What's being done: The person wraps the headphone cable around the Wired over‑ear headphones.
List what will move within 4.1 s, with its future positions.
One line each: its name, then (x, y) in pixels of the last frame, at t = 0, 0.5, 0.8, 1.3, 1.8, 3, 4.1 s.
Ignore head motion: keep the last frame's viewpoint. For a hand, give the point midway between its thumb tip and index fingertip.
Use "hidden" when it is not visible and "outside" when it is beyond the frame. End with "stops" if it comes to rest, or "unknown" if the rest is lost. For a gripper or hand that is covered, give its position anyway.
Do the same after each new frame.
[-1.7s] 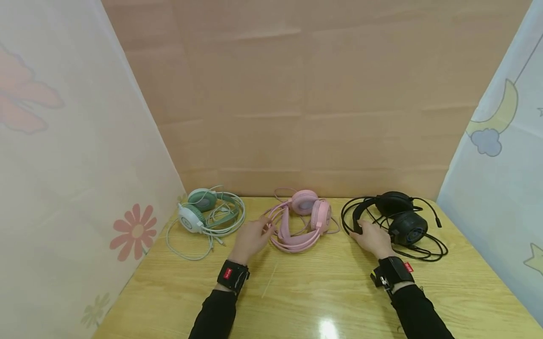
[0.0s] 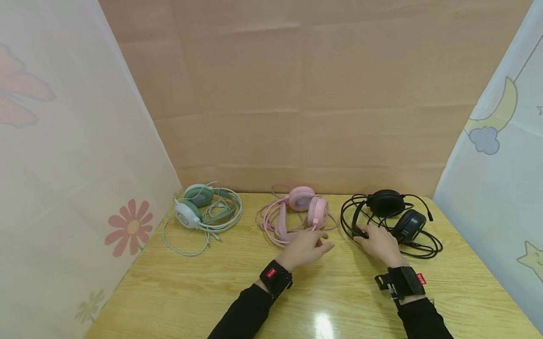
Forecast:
black wired over-ear headphones: (386, 217) (383, 217) (379, 218) (377, 220) (372, 223) (370, 226) (366, 223)
left hand: (338, 244) (352, 232) (357, 235) (353, 223) (357, 226) (347, 233) (341, 230)
right hand: (362, 234) (361, 235) (354, 238) (356, 228) (391, 219) (398, 222) (404, 217)

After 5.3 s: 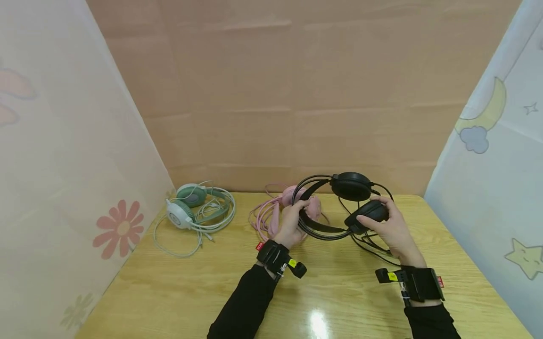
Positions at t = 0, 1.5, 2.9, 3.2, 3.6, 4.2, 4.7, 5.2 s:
black wired over-ear headphones: (341, 206) (308, 211) (299, 199) (297, 199) (295, 199) (293, 201) (291, 203) (294, 205)
left hand: (313, 203) (274, 210) (268, 204) (265, 207) stops
right hand: (371, 210) (335, 213) (318, 232) (314, 235) (311, 237) (317, 231) (326, 229) (322, 215)

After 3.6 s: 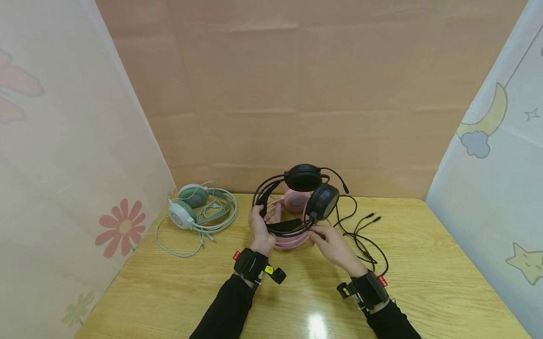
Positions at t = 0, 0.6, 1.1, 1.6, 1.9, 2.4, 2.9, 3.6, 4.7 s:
black wired over-ear headphones: (298, 201) (296, 202) (294, 204) (296, 207) (297, 207) (301, 211) (300, 211) (301, 210) (306, 215)
right hand: (313, 239) (319, 232) (328, 231) (325, 217) (319, 214) (323, 206) (326, 201) (332, 198) (312, 185)

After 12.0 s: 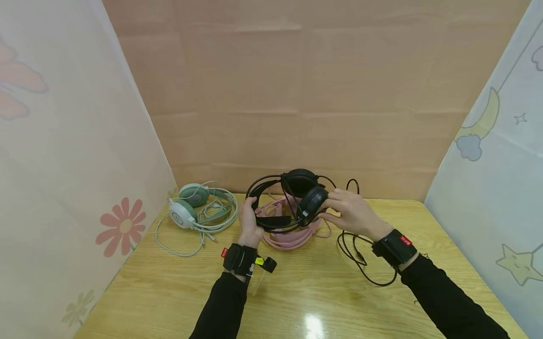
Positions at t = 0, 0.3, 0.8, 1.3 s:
right hand: (324, 217) (323, 218) (324, 213) (327, 201)

